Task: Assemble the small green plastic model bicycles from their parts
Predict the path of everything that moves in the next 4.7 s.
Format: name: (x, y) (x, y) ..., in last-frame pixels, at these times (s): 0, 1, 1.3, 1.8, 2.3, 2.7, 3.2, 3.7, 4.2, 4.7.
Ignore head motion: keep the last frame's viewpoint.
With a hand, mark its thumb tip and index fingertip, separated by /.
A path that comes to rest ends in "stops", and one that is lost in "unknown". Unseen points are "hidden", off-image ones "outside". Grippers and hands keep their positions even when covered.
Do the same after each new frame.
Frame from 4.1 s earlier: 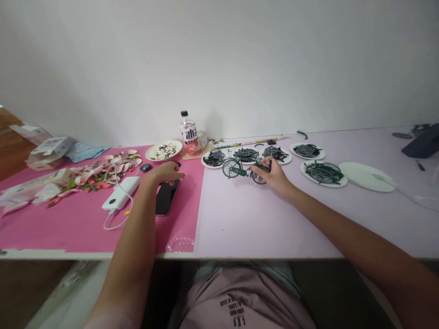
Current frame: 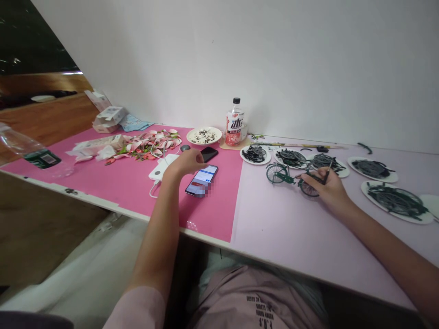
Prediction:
green model bicycle: (291, 176) (290, 177) (288, 177) (279, 181) (272, 185) (271, 187) (272, 185) (289, 173) (344, 154) (399, 156)
small screwdriver: (327, 174) (326, 175) (326, 175) (320, 176) (313, 181) (313, 181) (317, 180) (342, 168) (410, 154) outside
left hand: (207, 166)/(202, 166) (207, 165)/(199, 165) (215, 159)/(211, 160) (262, 193)/(259, 172) (261, 189)/(252, 190) (258, 195)/(254, 190) (259, 191)/(257, 184) (255, 190)/(256, 179) (254, 191)/(252, 185) (254, 190)/(253, 184)
right hand: (301, 175)/(322, 177) (301, 176)/(321, 177) (298, 176)/(321, 177) (293, 179)/(313, 181) (286, 186)/(306, 186) (286, 186)/(306, 186) (289, 184)/(310, 184) (310, 172)/(334, 172) (361, 155)/(396, 156) (413, 159)/outside

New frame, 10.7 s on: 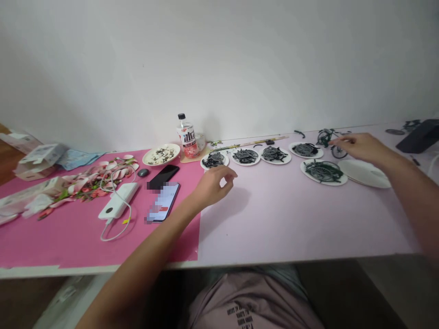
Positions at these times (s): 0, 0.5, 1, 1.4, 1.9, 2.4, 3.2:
white charging cable: hidden hidden hidden (411, 190) (424, 193) stops
left hand: (228, 181)/(235, 181) (228, 190)/(233, 189) stops
right hand: (336, 143)/(332, 146) (345, 165)/(343, 162) (350, 171)/(346, 167) (378, 173)/(392, 177) (409, 172)/(420, 181) (365, 150)/(368, 154) (316, 156)/(319, 160)

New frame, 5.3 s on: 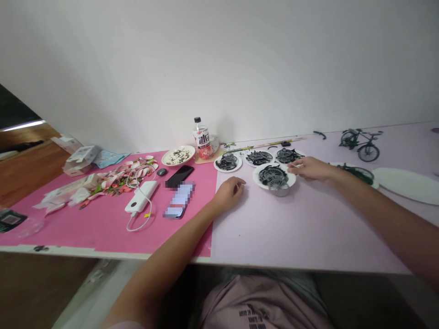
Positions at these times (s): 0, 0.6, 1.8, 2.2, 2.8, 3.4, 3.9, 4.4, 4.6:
white paper plate for black parts: (274, 178) (266, 178) hidden (418, 187) stops
pile of black bicycle parts: (274, 176) (261, 192) (263, 195) stops
paper plate of green bicycle parts: (358, 175) (358, 175) (358, 175) (358, 175) (358, 175) (344, 177) stops
left hand: (242, 187)/(245, 185) (244, 183)/(243, 173) (245, 183)/(245, 178) (245, 183)/(245, 178) (246, 184)/(247, 180) (246, 185)/(246, 180) (262, 214)/(262, 181) (254, 202)/(257, 186) (251, 195)/(255, 185)
right hand: (285, 170)/(288, 168) (279, 168)/(278, 165) unknown

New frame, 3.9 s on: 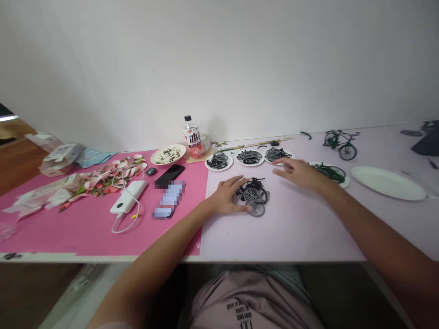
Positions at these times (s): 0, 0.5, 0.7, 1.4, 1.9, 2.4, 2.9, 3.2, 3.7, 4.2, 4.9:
left hand: (251, 211)/(251, 180) (244, 200)/(247, 184) (241, 194)/(245, 184) (249, 204)/(247, 183) (237, 191)/(244, 179) (248, 204)/(249, 184) (244, 199)/(244, 186) (238, 195)/(244, 182) (233, 194)/(247, 186) (240, 191)/(245, 191) (240, 198)/(244, 183)
right hand: (273, 172)/(272, 166) (259, 189)/(257, 181) (261, 188)/(257, 180) (257, 206)/(257, 192) (258, 187)/(261, 187) (263, 195)/(263, 172) (263, 190)/(268, 184) (262, 186)/(266, 184) (262, 182)/(262, 173) (263, 186)/(267, 186) (266, 198)/(262, 182)

